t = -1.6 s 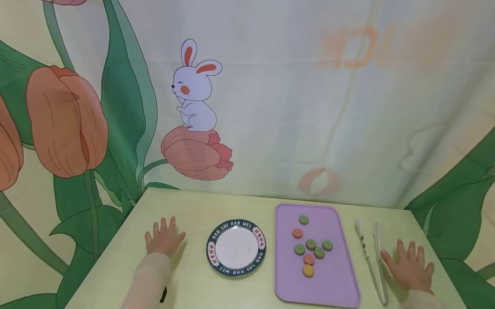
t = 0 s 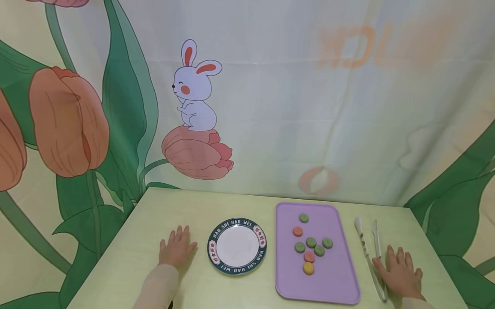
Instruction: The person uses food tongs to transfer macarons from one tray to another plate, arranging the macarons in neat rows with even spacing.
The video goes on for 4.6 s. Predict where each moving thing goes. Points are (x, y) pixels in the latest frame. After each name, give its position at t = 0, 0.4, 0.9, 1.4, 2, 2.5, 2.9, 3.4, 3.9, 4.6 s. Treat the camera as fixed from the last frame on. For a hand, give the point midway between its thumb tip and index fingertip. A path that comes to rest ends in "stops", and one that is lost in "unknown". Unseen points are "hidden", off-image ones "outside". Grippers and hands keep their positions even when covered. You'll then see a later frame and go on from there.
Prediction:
white food tongs: (373, 257) (373, 257) (373, 257) (373, 257) (373, 257) (373, 256) (371, 254) (371, 252) (368, 246) (362, 240)
left hand: (193, 225) (198, 226) (203, 228) (207, 230) (211, 235) (213, 236) (215, 238) unknown
right hand: (362, 242) (359, 244) (355, 246) (355, 249) (355, 252) (356, 254) (360, 256) (361, 255) (360, 251) (357, 248)

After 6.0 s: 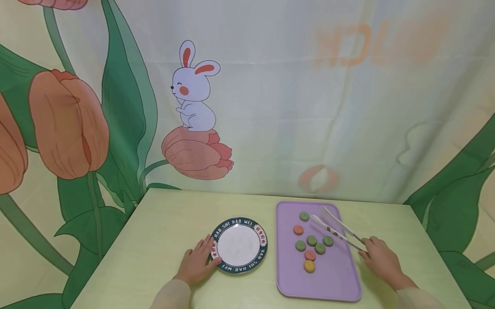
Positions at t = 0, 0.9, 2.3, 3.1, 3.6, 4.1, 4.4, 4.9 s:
white food tongs: (345, 233) (335, 231) (326, 230) (327, 230) (328, 229) (329, 228) (327, 226) (320, 226)
right hand: (343, 238) (334, 233) (326, 235) (328, 234) (329, 232) (331, 231) (328, 230) (323, 230)

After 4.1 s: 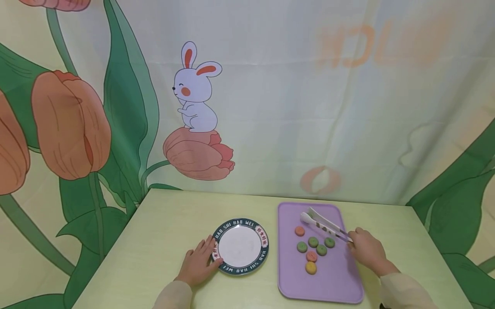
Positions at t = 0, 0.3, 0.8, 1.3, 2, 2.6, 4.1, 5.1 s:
white food tongs: (330, 229) (328, 228) (321, 228) (311, 228) (299, 228) (290, 230) (270, 234) (260, 236)
green macaron: (308, 215) (305, 214) (297, 215) (287, 216) (275, 217) (265, 219) (246, 225) (237, 228)
right hand: (332, 232) (329, 231) (324, 232) (316, 231) (307, 231) (299, 231) (280, 234) (272, 236)

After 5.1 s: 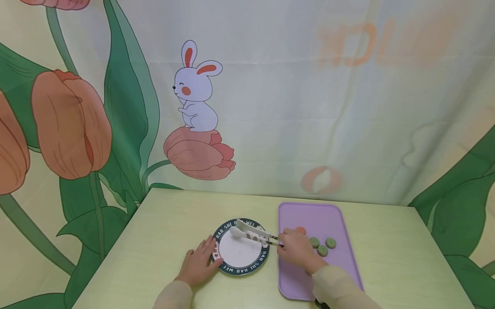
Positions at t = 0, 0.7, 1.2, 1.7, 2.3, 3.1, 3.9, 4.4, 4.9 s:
white food tongs: (261, 236) (256, 237) (253, 238) (255, 237) (257, 237) (271, 245) (284, 245) (294, 243) (298, 243)
right hand: (272, 236) (268, 237) (266, 237) (269, 237) (271, 234) (285, 242) (298, 243) (305, 245) (309, 243)

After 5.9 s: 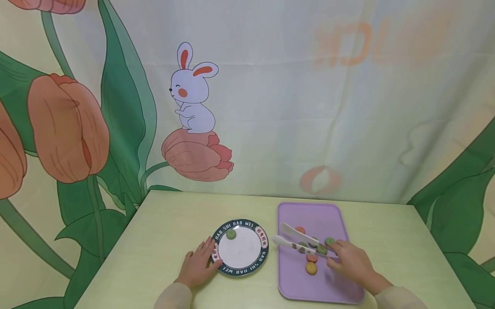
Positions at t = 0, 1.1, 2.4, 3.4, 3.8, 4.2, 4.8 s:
white food tongs: (306, 242) (317, 240) (321, 237) stops
right hand: (315, 244) (323, 240) (327, 239) stops

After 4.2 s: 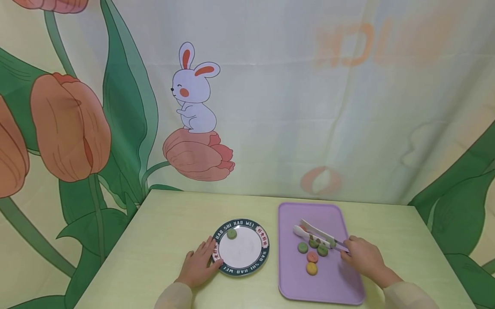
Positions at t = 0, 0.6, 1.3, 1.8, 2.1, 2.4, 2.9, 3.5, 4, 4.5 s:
white food tongs: (323, 239) (323, 238) (323, 233) (320, 230) (315, 229) (311, 229) (304, 231) (296, 232) (289, 232) (283, 235)
pink macaron: (302, 228) (302, 226) (302, 221) (298, 218) (293, 218) (290, 219) (282, 221) (273, 223) (266, 224) (260, 228)
right hand: (330, 241) (330, 240) (330, 236) (326, 234) (322, 233) (318, 232) (311, 232) (304, 234) (298, 234) (292, 235)

